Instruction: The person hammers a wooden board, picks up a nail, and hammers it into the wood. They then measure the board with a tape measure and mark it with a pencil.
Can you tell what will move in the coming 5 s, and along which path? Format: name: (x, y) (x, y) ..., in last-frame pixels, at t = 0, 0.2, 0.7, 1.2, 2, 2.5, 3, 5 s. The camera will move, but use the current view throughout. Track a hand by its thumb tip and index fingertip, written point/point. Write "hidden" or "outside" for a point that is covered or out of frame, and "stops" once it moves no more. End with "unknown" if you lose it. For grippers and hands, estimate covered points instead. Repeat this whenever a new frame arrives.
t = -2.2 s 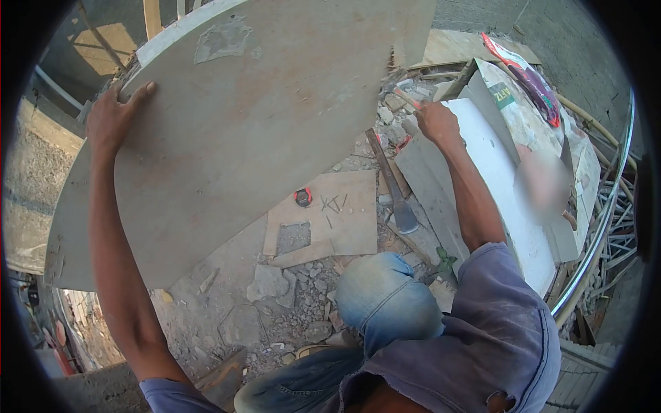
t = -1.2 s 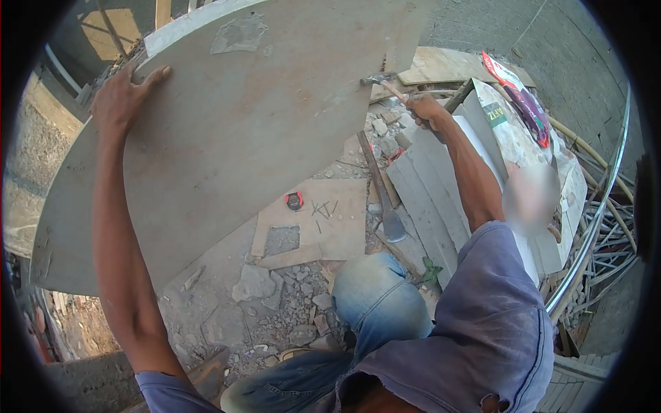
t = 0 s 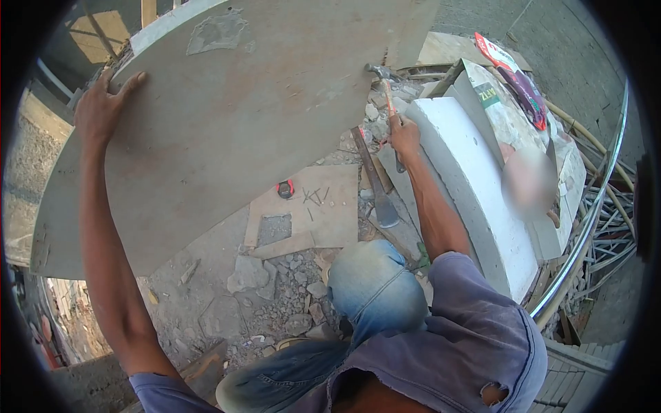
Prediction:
claw hammer: (390, 105) (389, 107) (388, 101) (388, 108) (393, 110) (403, 109) (404, 109) (334, 249)
right hand: (389, 116)/(385, 125) (390, 117)/(394, 124) (388, 116)/(388, 124) (390, 119)/(383, 125) (394, 124)/(389, 132) (408, 116)/(396, 123) (402, 117)/(393, 122) unknown

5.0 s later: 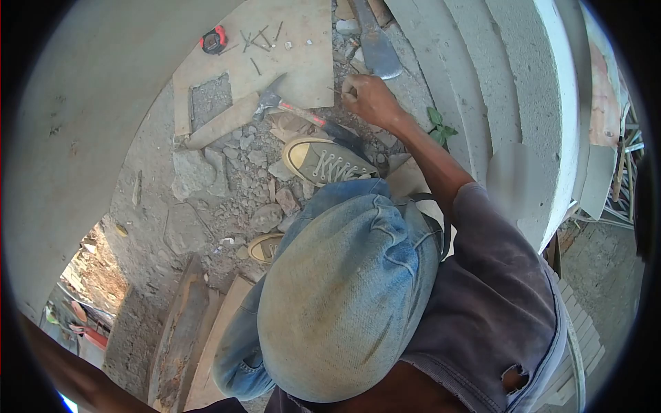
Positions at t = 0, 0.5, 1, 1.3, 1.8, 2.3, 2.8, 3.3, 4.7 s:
large curved plywood board: hidden (68, 112) (26, 136) hidden hidden (40, 281) hidden hidden (32, 122)

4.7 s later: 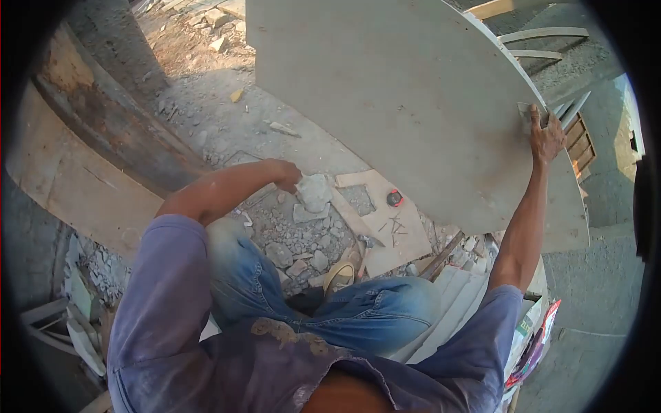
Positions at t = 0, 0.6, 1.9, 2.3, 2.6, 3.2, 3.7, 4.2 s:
large curved plywood board: (423, 108) (401, 84) (424, 85) (437, 94) (457, 108) (441, 102) (438, 104) (466, 124)
left hand: (294, 196)/(291, 185) (289, 185)/(286, 173) (291, 192)/(287, 183) (282, 195)/(282, 186) (272, 187)/(268, 177) (292, 188)/(286, 178) (279, 186)/(277, 173) (281, 185)/(279, 172)
right hand: (533, 107)/(547, 108) (532, 105)/(549, 107) (529, 102)/(547, 103) (531, 106)/(548, 106) (531, 109)/(549, 110) (535, 115)/(553, 114) (534, 114)/(553, 113) (463, 161)/(477, 152)

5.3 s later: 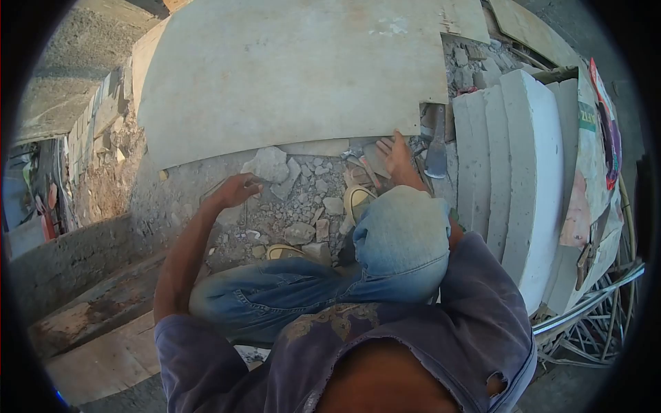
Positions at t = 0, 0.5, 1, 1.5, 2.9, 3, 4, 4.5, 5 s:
large curved plywood board: (299, 72) (298, 72) (302, 64) (320, 39) (267, 70) stops
red and black tape measure: hidden hidden hidden hidden (319, 60) (318, 64) (244, 114) (179, 155) (161, 100)
left hand: (261, 187)/(257, 181) (294, 127)/(306, 141) (274, 111)/(292, 108) (281, 92)/(300, 91) (265, 38)/(298, 68) (254, 59)/(284, 82) (199, 143)/(209, 144) (165, 147)/(170, 150) (152, 92)/(156, 95)
right hand: (394, 131)/(390, 137) (406, 133)/(396, 132) (393, 117)/(392, 111) (331, 91)/(329, 77) (291, 65)/(294, 55) (285, 76)/(295, 69) outside (299, 121)/(292, 104) (304, 126)/(290, 107)

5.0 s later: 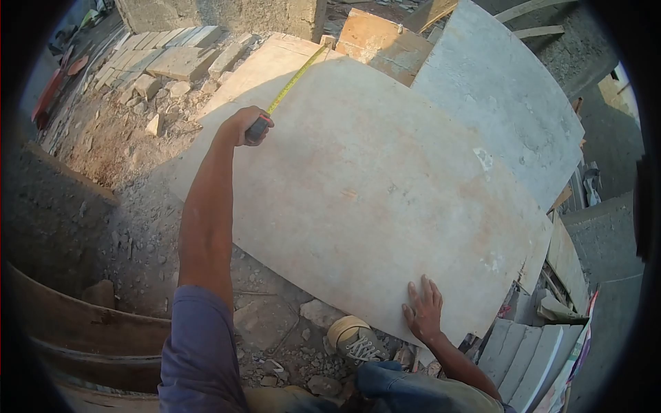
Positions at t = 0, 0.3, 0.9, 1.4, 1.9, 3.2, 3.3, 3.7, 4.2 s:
red and black tape measure: (257, 128) (255, 130) (197, 209) (192, 236) stops
left hand: (268, 116)/(269, 125) (266, 117)/(267, 124) (202, 189)/(201, 201) (192, 219)/(190, 228) (190, 222)/(189, 229) (190, 221)/(190, 226) (189, 221)/(190, 226) (188, 220)/(188, 228) (190, 221)/(186, 230)

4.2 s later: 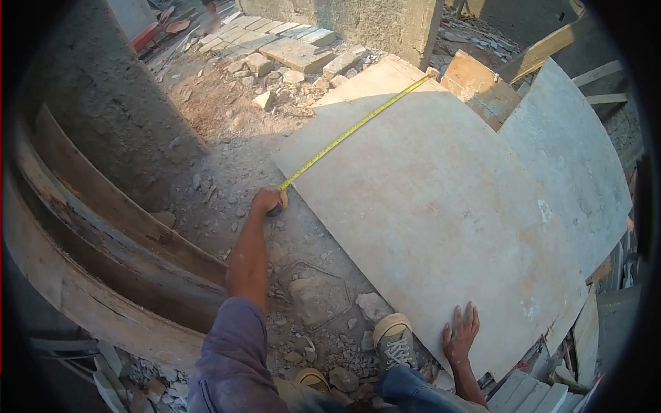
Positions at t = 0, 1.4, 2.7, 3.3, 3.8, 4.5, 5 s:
red and black tape measure: (275, 206) (275, 208) (266, 185) (268, 186) (268, 186) (275, 203) (278, 201)
long metal nail: hidden hidden hidden hidden outside (441, 336) (398, 349)
left hand: (279, 190)/(271, 198) (280, 191)/(279, 204) (272, 182)/(263, 187) (273, 184)/(266, 188) (273, 183)/(267, 190) (279, 190)/(273, 195) (280, 190)/(275, 196)
right hand: (450, 328)/(459, 308) (452, 329)/(462, 310) (431, 395)/(436, 396) outside outside (440, 349)/(437, 346) (394, 354)/(394, 352)

